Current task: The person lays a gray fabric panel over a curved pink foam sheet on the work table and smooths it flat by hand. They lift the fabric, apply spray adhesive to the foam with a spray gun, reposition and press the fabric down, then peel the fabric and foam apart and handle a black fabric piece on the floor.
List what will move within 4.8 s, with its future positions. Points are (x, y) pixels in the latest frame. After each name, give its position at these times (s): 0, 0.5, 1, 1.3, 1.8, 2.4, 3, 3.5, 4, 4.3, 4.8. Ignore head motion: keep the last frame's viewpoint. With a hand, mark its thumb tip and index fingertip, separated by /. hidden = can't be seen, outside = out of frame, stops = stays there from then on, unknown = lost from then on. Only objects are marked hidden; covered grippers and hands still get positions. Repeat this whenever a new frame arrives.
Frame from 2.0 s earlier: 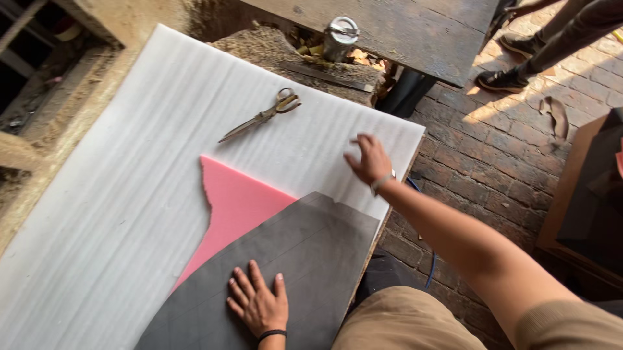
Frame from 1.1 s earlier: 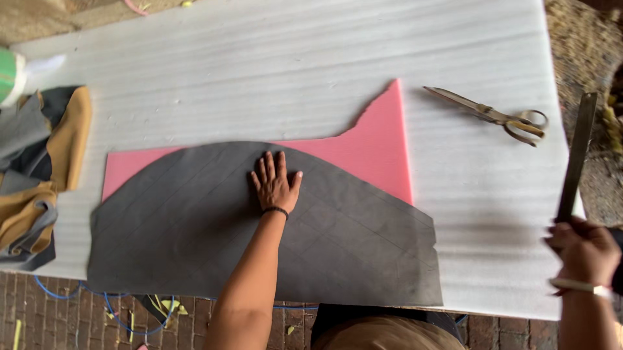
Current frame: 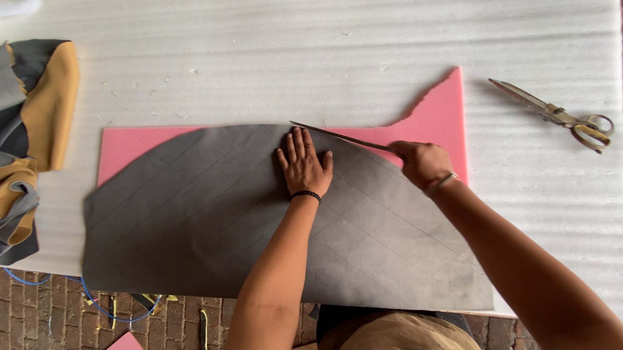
long flat metal blade: (346, 137) (372, 154) (447, 197) (432, 194) (518, 223) (536, 240) (326, 134) (192, 141) (207, 145) (218, 150) (255, 135)
large pink foam offcut: (433, 122) (433, 122) (433, 122) (433, 122) (433, 122) (430, 144) (415, 107) stops
left hand: (328, 153)/(302, 129) (343, 158)/(313, 134) (420, 211)/(388, 176) (445, 233)/(410, 196) (439, 234)/(415, 195) (371, 256)/(364, 215) (254, 206)/(233, 180) (159, 192)/(132, 177) (164, 194)/(135, 179) (166, 196)/(138, 181) (203, 190)/(188, 164)
right hand: (400, 153)/(389, 148) (432, 176)/(414, 168) (503, 226)/(485, 214) (488, 223)/(469, 214) (575, 253)/(568, 245) (595, 281)/(591, 276) (371, 172)/(370, 162) (209, 126)/(206, 128) (214, 112)/(210, 118) (242, 119)/(234, 123) (280, 111)/(268, 114)

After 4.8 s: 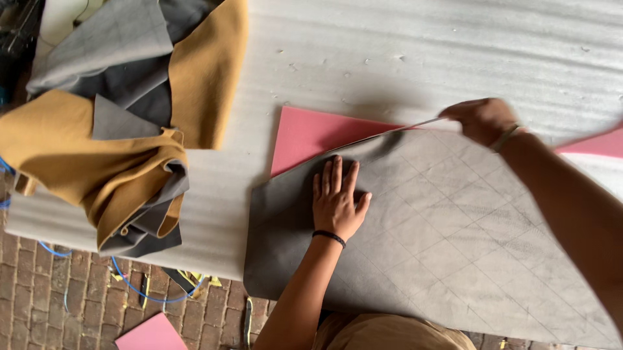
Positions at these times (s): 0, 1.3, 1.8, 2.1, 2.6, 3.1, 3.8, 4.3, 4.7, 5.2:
gray fabric panel with tan backing: (438, 233) (438, 233) (438, 233) (438, 233) (433, 216) (472, 250) outside stops
long flat metal blade: (389, 132) (421, 152) (366, 173) (367, 225) (488, 76) stops
small triangular pink foam offcut: (311, 134) (223, 138) (221, 251) stops
left hand: (369, 195)/(355, 162) (206, 160)/(188, 146) outside (235, 281)/(217, 272) (239, 211)/(230, 220) (529, 271)/(520, 256) (617, 298)/(616, 286) outside outside outside
right hand: (461, 116)/(439, 115) (423, 219)/(422, 208) (398, 250)/(394, 234) (423, 311)/(416, 295) (449, 296)/(448, 269) outside outside outside outside outside

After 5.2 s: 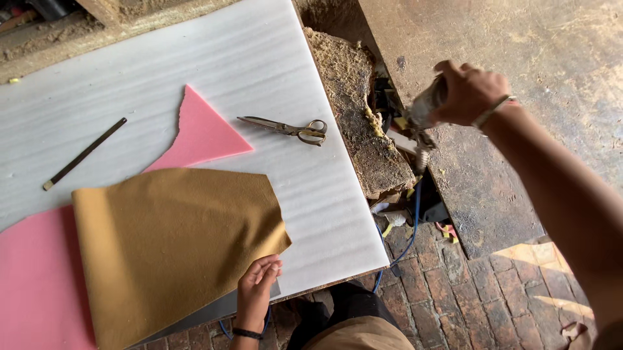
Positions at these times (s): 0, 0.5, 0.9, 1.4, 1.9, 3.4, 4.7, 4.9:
metal spray gun with blue hose: (425, 117) (316, 234) (145, 281) (13, 243) (47, 189) outside (35, 223) (36, 204)
left hand: (274, 266)/(277, 259) (353, 303)/(346, 268) outside/(214, 345) (146, 349)/(127, 310) (159, 295)/(150, 274) outside (116, 349)/(119, 338) (122, 340)/(125, 328)
right hand: (422, 124)/(436, 71) (305, 288)/(289, 173) outside/(74, 317) (42, 305)/(51, 271) (79, 224)/(83, 219) outside (86, 259)/(83, 239) (84, 250)/(87, 231)

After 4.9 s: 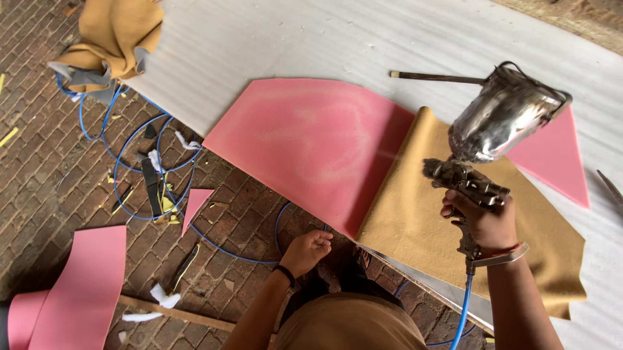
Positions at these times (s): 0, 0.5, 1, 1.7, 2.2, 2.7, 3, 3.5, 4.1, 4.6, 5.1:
gray fabric panel with tan backing: (467, 214) (467, 214) (467, 214) (467, 214) (429, 208) (458, 196) (434, 194) (349, 157) (345, 164) (348, 176) (383, 212)
metal spray gun with blue hose: (487, 141) (588, 281) outside outside outside stops
left hand: (329, 247)/(330, 237) (360, 261)/(363, 253) (439, 289)/(444, 281) (513, 321)/(516, 308) (525, 296)/(530, 291) (546, 250)/(586, 246) (386, 155)/(396, 141) (198, 90)/(187, 83) (216, 144)/(213, 142) (230, 161)/(232, 147) (293, 133)/(299, 108)
right hand: (449, 194)/(453, 178) (498, 293)/(510, 268) outside outside (602, 295)/(597, 289) (581, 177)/(553, 154) (517, 118)/(500, 114) (347, 26)/(331, 15) (263, 81)/(260, 81) (263, 115)/(267, 102) (322, 191)/(341, 171)

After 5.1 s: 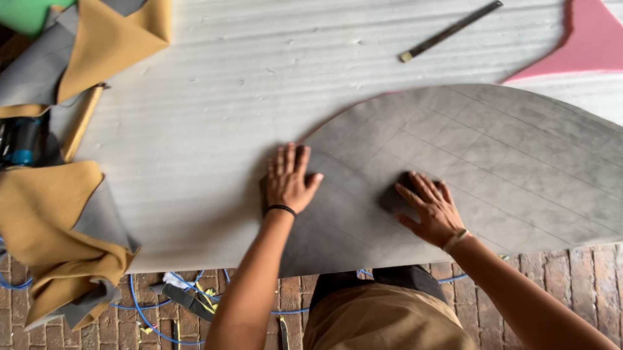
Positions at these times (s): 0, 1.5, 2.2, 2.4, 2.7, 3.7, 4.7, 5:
gray fabric panel with tan backing: (448, 180) (448, 180) (448, 180) (448, 180) (448, 180) (435, 185) (367, 183) (367, 183)
left hand: (319, 174)/(304, 144) (399, 211)/(391, 180) (359, 183)/(350, 153) (339, 163)/(325, 134) (329, 159)/(313, 133) (531, 234)/(538, 205) (332, 187)/(314, 170) (528, 181)/(542, 151)
right hand: (397, 211)/(400, 178) (420, 216)/(436, 186) (379, 190)/(384, 156) (402, 140)/(412, 107) (414, 173)/(424, 140) outside (552, 226)/(549, 217) outside

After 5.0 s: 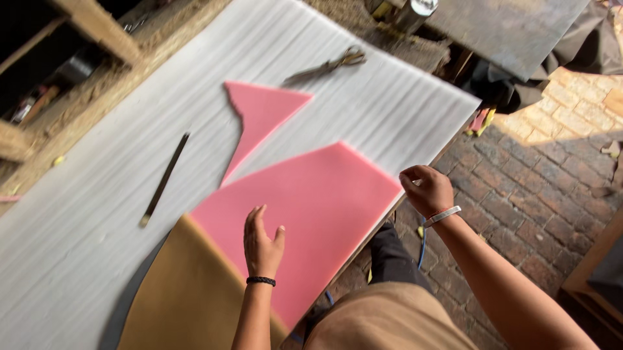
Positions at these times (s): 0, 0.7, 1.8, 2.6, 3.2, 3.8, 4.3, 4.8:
metal spray gun with blue hose: (413, 14) (416, 5) outside (260, 226) (236, 196) (233, 161) (383, 122) (358, 236)
left hand: (281, 226)/(263, 205) (390, 151)/(347, 118) (431, 155)/(421, 141) (340, 257)/(329, 254) (275, 288)/(232, 274) (280, 296)/(243, 271) (282, 303)/(246, 276) (280, 300)/(250, 273)
right hand: (403, 176)/(405, 175) (409, 51)/(430, 5) (452, 35)/outside (302, 261)/(289, 207) (273, 229)/(263, 208) (261, 197)/(256, 176) (381, 163)/(380, 147) (385, 257)/(377, 238)

